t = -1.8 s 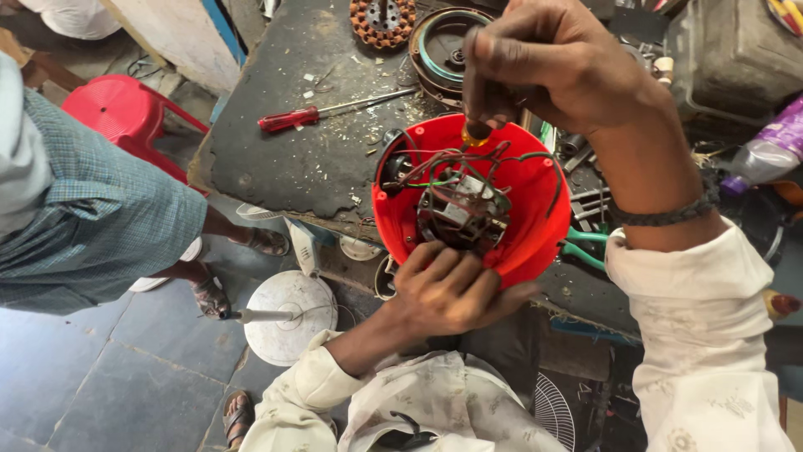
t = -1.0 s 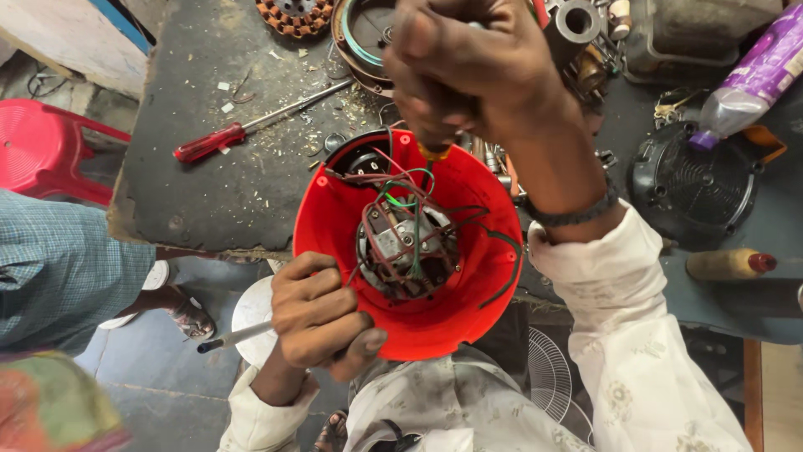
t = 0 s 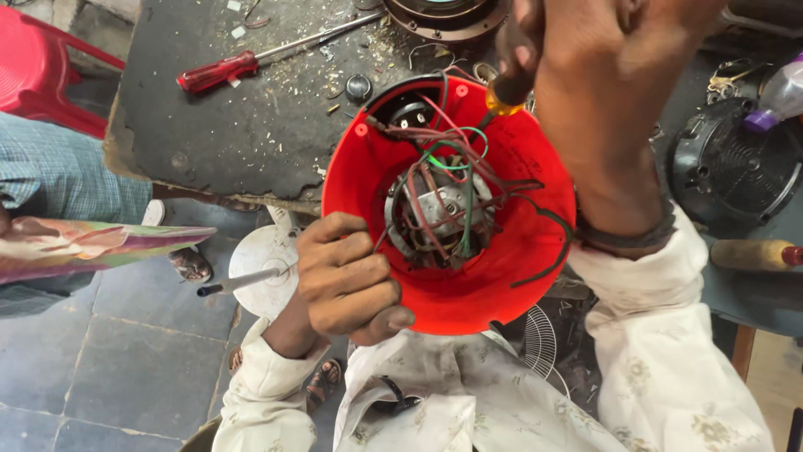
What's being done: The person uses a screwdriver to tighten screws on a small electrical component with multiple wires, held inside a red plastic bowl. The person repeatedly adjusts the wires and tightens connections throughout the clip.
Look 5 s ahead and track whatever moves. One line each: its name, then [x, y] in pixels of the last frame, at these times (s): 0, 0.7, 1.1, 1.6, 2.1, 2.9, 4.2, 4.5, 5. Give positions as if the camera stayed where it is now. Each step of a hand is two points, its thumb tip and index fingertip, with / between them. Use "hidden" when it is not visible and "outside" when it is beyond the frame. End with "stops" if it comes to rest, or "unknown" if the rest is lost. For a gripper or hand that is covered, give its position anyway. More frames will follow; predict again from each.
red plastic bowl-shaped housing with motor and wires: [448, 207] [444, 210] [450, 209] [443, 207] [440, 210] [430, 199] [431, 220] [434, 222] [440, 222]
black and yellow handled screwdriver: [503, 102] [493, 101] [513, 118] [497, 117] [487, 99] [492, 123] hidden [541, 135] [580, 126]
left hand: [421, 307]/[374, 291] [412, 296]/[369, 288] [414, 298]/[377, 288] [404, 288]/[374, 284] [401, 292]/[369, 288] [418, 303]/[401, 298] [395, 331]/[366, 312] [388, 333]/[364, 315] [393, 314]/[367, 306]
right hand: outside/[534, 24] outside/[506, 39] [574, 15]/[532, 84] outside/[519, 45] outside/[486, 37] outside/[501, 32] [667, 157]/[603, 168] [616, 20]/[540, 88] [650, 137]/[605, 173]

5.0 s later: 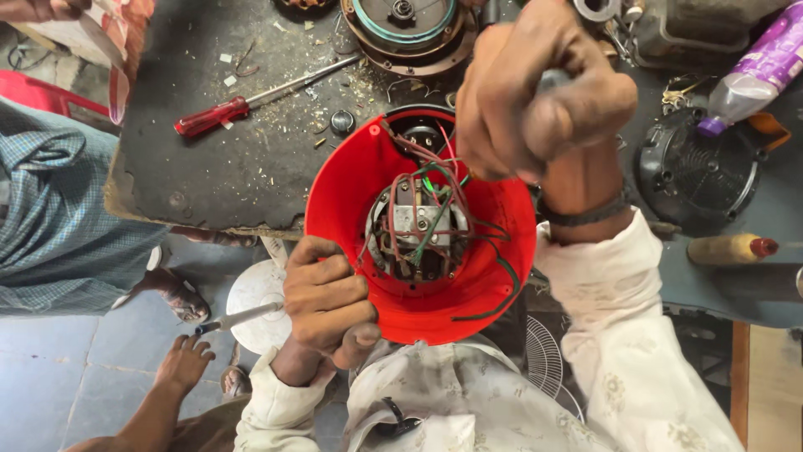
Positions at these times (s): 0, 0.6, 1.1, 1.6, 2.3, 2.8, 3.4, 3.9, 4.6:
black and yellow handled screwdriver: [521, 126] [497, 132] [483, 136] [488, 160] [489, 182] [482, 145] [521, 154] [497, 144] [473, 155]
left hand: [383, 316]/[359, 313] [375, 304]/[356, 306] [377, 305]/[354, 305] [373, 308]/[358, 307] [372, 307]/[359, 309] [374, 310]/[354, 311] [367, 312]/[350, 317] [358, 313]/[353, 313] [352, 317]/[353, 313]
right hand: [574, 129]/[551, 164] [499, 125]/[485, 177] [529, 9]/[506, 71] [600, 62]/[557, 137] [523, 88]/[486, 130] [543, 44]/[509, 100] [586, 131]/[545, 165] [562, 5]/[524, 72] [492, 68]/[482, 93]

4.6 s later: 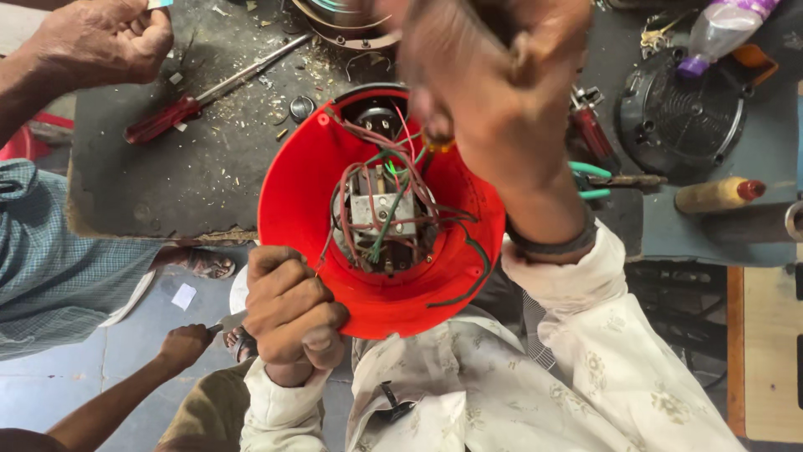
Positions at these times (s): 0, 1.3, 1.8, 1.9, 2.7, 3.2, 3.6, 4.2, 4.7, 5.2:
black and yellow handled screwdriver: [438, 139] [458, 180] [504, 71] [517, 75] [445, 147] [448, 186] [435, 149] [447, 143] [677, 223] [667, 240]
left hand: [328, 321]/[338, 312] [346, 316]/[341, 316] [342, 310]/[346, 309] [342, 310]/[346, 310] [326, 331]/[345, 318] [334, 311]/[331, 314] [96, 174]/[106, 161] [196, 150]/[190, 117] [195, 155]/[191, 138] [197, 156]/[189, 137]
right hand: [445, 41]/[441, 70] [456, 153]/[468, 160] [533, 120]/[543, 138] [551, 117]/[557, 130] [501, 50]/[476, 100] [454, 138]/[435, 149] [442, 56]/[382, 84] [457, 59]/[460, 101] outside outside

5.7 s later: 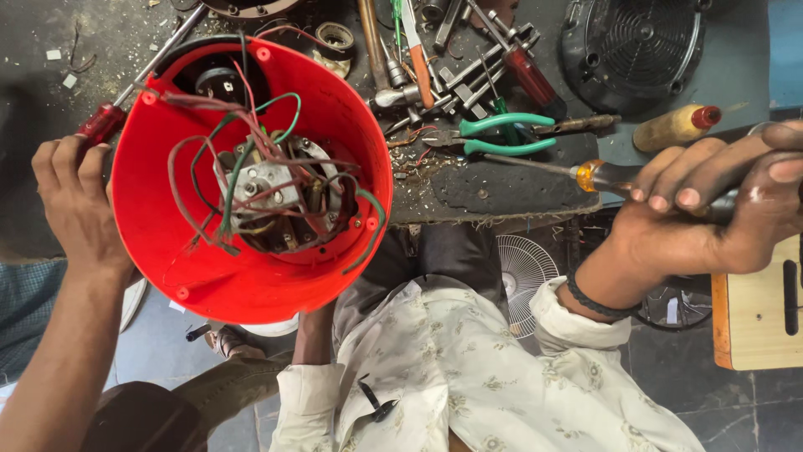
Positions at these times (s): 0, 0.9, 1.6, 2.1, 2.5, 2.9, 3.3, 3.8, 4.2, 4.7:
red plastic bowl-shaped housing with motor and wires: [252, 180] [252, 178] [261, 185] [270, 200] stops
black and yellow handled screwdriver: [590, 177] [617, 146] [583, 178] [627, 147] [655, 144] [661, 152] [663, 158] [650, 159] [624, 176] [713, 246]
green-handled pliers: [494, 136] [490, 100] [514, 101] stops
left hand: [126, 179]/[105, 159] [122, 167]/[110, 147] [104, 157]/[99, 128] [112, 161]/[91, 129] [117, 167]/[88, 124] [120, 169]/[89, 116] [131, 174]/[105, 124] [173, 131]/[155, 98] [37, 152]/[8, 129] outside
right hand: [776, 178]/[759, 149] [790, 160]/[784, 124] [737, 155]/[715, 132] [751, 129]/[705, 157] [751, 127]/[711, 146] [745, 123]/[712, 135] [737, 121]/[709, 127] [733, 140]/[712, 138] [673, 172]/[680, 165] outside/[798, 285]

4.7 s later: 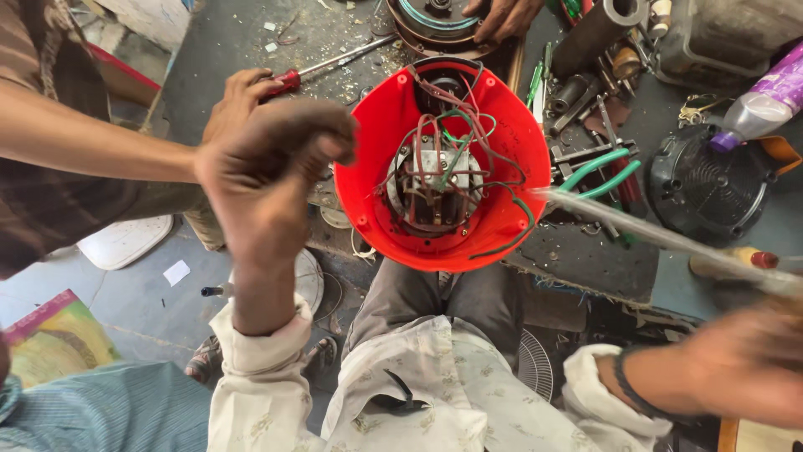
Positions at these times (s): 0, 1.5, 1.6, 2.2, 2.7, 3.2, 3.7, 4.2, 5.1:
red plastic bowl-shaped housing with motor and wires: [442, 166] [442, 166] [442, 166] [442, 166] [442, 166] [444, 170] [446, 170] [433, 164] [410, 162]
black and yellow handled screwdriver: [772, 280] [590, 179] [582, 180] [527, 178] [465, 130] [427, 170] [415, 199] [371, 196] [380, 173]
left hand: [340, 138]/[336, 129] [406, 218]/[417, 188] [405, 218]/[418, 189] [388, 215]/[411, 185] [362, 203]/[381, 156] [393, 202]/[398, 175] [382, 199]/[397, 169] [385, 227]/[396, 174] [297, 7]/[383, 3]
right hand: outside [583, 121]/[556, 101] [558, 116]/[531, 95] [606, 141]/[587, 111] [415, 172]/[471, 60] [384, 207]/[400, 117] [389, 223]/[386, 148] [325, 209]/[260, 141] [355, 229]/[315, 158]

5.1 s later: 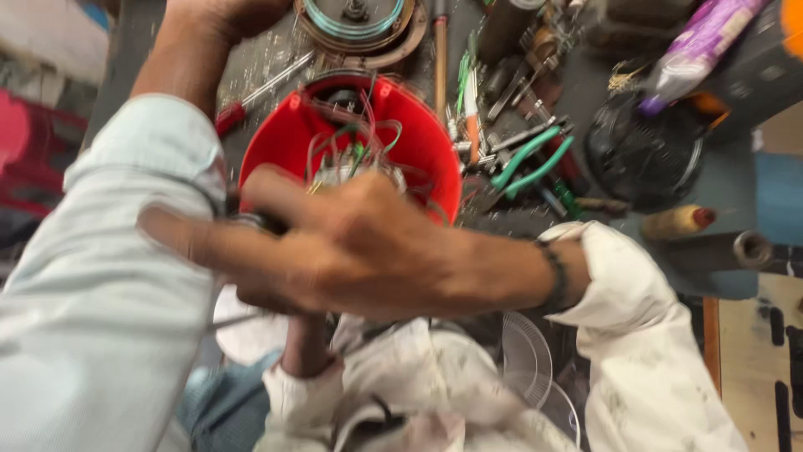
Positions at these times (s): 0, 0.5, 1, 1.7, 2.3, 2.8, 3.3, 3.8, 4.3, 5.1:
red plastic bowl-shaped housing with motor and wires: [350, 176] [338, 188] [337, 187] [338, 190] [347, 197] [381, 171] [380, 192] [397, 188] [393, 186] [393, 183]
black and yellow handled screwdriver: [255, 226] [228, 249] [208, 257] [212, 252] [255, 255] [277, 265] [323, 280] [422, 305] hidden hidden
left hand: [190, 47]/[277, 27] outside [133, 40]/outside [140, 91]/[155, 49] [130, 103]/[144, 57] [129, 116]/[131, 71] [123, 120]/[127, 71] [113, 122]/[92, 100] [122, 125]/[102, 93] [124, 131]/[107, 98]
right hand: [249, 282]/[154, 238] [262, 295]/[162, 267] [229, 301]/[87, 278] [217, 316]/[134, 282] [284, 274]/[198, 250] [302, 296]/[210, 270] [348, 305]/[266, 290] [376, 376]/[399, 369] [364, 281]/[342, 283] [373, 271]/[364, 281]

